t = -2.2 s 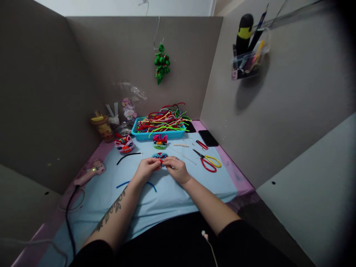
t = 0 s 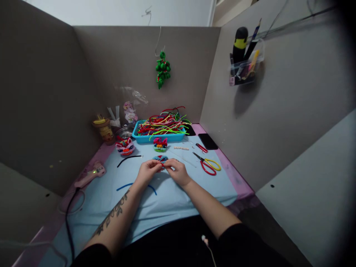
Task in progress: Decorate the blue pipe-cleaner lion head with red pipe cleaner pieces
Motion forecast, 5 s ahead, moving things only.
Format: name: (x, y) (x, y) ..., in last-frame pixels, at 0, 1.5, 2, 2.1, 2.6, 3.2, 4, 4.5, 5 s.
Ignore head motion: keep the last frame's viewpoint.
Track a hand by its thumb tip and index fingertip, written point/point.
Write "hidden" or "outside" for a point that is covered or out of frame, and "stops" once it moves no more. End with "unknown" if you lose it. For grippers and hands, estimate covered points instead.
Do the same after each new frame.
left hand: (163, 165)/(162, 165) (161, 164)/(161, 163) (161, 165)/(161, 159) (160, 164)/(161, 160) (161, 163)/(160, 161) (162, 166)/(162, 165) (159, 161)/(158, 164) (152, 162)/(153, 161) (156, 169)/(157, 155)

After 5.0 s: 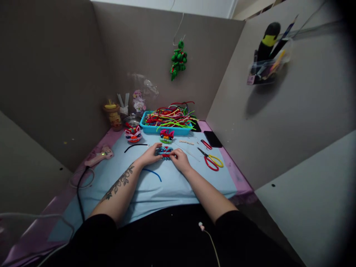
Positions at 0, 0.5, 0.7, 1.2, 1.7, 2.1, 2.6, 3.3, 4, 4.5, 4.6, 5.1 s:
right hand: (171, 156)/(169, 156) (172, 155)/(173, 154) (174, 155)/(174, 153) (172, 154)/(171, 154) (175, 156)/(170, 155) (174, 157)/(170, 155) (174, 157)/(169, 155) (171, 153)/(169, 151) (168, 154)/(167, 151) (180, 148)/(180, 147) (181, 148)/(179, 150) (173, 152)/(172, 152)

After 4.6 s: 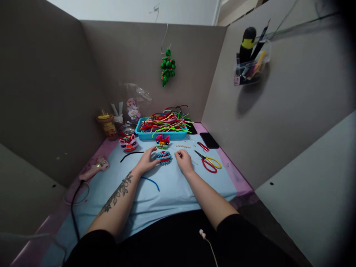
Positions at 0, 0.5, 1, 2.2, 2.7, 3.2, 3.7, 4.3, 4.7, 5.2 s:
blue pipe cleaner: (143, 177) (143, 177) (143, 177) (156, 151) (164, 123) hidden hidden hidden hidden hidden
left hand: (159, 160)/(157, 147) (160, 160)/(159, 148) (158, 157)/(156, 145) (146, 151)/(144, 152) (153, 144)/(152, 141) (159, 167)/(160, 150) (160, 167)/(164, 149) (157, 166)/(159, 148) (160, 165)/(158, 149) (160, 165)/(157, 151)
right hand: (177, 153)/(176, 155) (170, 158)/(169, 157) (173, 156)/(171, 154) (171, 152)/(167, 149) (173, 125)/(171, 125) (167, 164)/(164, 146) (171, 169)/(166, 150) (166, 166)/(165, 148) (170, 164)/(168, 147) (172, 162)/(167, 148)

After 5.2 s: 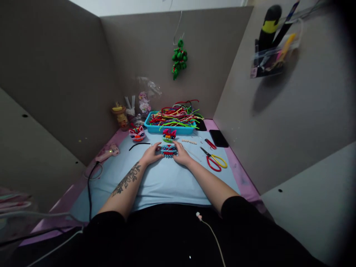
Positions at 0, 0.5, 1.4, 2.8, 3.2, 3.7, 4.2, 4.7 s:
long red pipe cleaner: hidden hidden hidden (170, 114) (180, 112) (199, 109) (184, 112) (159, 134)
left hand: (164, 156)/(162, 143) (163, 155)/(161, 142) (153, 146)/(155, 139) (156, 146)/(159, 144) (155, 146)/(157, 145) (158, 147)/(161, 146) (164, 139)/(164, 138) (159, 132)/(160, 135)
right hand: (175, 155)/(171, 141) (177, 154)/(172, 142) (195, 124)/(193, 132) (172, 112)/(173, 112) (185, 110)/(187, 111) (198, 111)/(200, 111) (182, 115)/(183, 114) (182, 120)/(181, 121)

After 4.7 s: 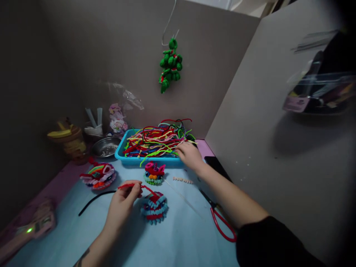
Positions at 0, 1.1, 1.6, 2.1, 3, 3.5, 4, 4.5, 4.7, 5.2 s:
long red pipe cleaner: (139, 186) (103, 188) (74, 198) (70, 220) (101, 188) (97, 194) (71, 237) hidden (184, 260) outside
left hand: (140, 184)/(140, 185) (132, 180)/(135, 179) (126, 179)/(130, 176) (129, 181)/(132, 177) (127, 177)/(128, 176) (129, 179)/(130, 177) (136, 184)/(135, 183) (155, 208)/(153, 200) (151, 227)/(152, 187) (143, 236)/(153, 194)
right hand: (175, 152)/(173, 152) (158, 147)/(159, 147) (157, 139)/(157, 139) (168, 148)/(159, 147) (150, 137)/(145, 134) (156, 145)/(148, 143) (149, 170)/(151, 172) (168, 204)/(166, 203) (181, 194)/(180, 196) (167, 216)/(164, 217)

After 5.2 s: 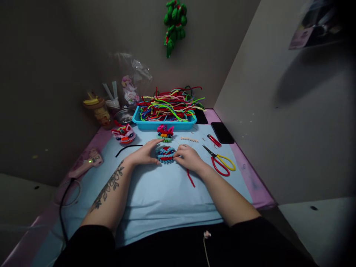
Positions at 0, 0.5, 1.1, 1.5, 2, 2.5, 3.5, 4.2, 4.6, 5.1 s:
small folded red pipe cleaner piece: (166, 158) (166, 159) (169, 152) (169, 151) (173, 144) (174, 145) (175, 147) stops
left hand: (158, 164)/(164, 142) (160, 164)/(165, 143) (161, 159)/(164, 144) (165, 151)/(166, 150) (170, 146)/(170, 144) (173, 147)/(172, 144) (170, 149)/(171, 148) (171, 149)/(172, 148) (173, 150)/(173, 149) (174, 150)/(172, 148)
right hand: (175, 157)/(173, 158) (173, 158)/(171, 159) (177, 154)/(174, 155) (177, 152)/(174, 147) (176, 145)/(174, 145) (177, 145)/(174, 143) (178, 148)/(175, 146) (178, 148)/(174, 149) stops

